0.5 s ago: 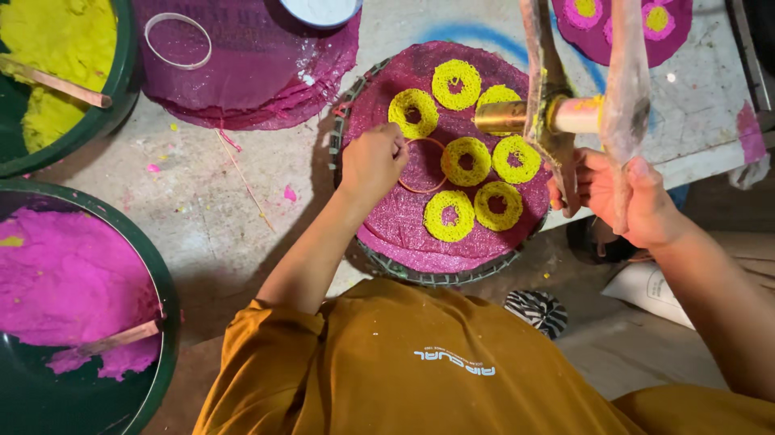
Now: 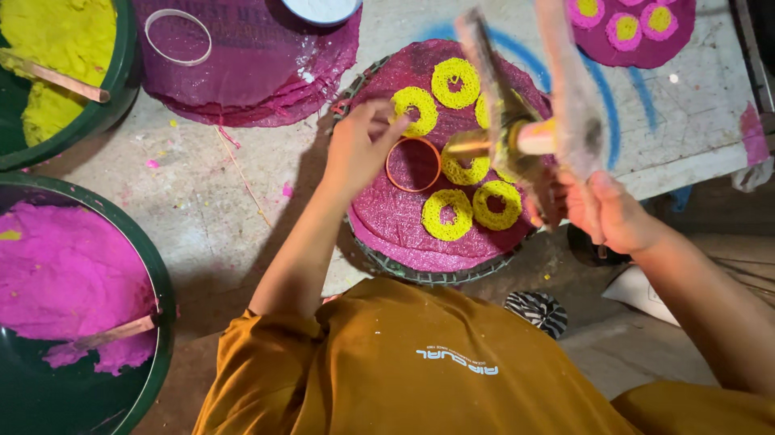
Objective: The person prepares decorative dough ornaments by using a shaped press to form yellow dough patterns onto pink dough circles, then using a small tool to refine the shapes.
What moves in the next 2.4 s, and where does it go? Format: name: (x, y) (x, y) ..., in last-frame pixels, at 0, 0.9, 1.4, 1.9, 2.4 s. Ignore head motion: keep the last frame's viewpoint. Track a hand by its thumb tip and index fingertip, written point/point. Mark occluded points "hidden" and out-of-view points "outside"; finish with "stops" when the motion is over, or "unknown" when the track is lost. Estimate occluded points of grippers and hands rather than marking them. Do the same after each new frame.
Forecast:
wooden-handled brass dough press: (533, 137) (422, 142) (417, 118) (444, 114) (517, 121)
left hand: (397, 115)/(398, 105) (308, 66)/(328, 67) (320, 43)/(334, 49) (348, 52)/(368, 52) (405, 189)/(379, 119)
right hand: (603, 174)/(522, 185) (477, 153)/(490, 207) (465, 141)/(467, 166) (493, 132)/(509, 165) (584, 180)/(510, 172)

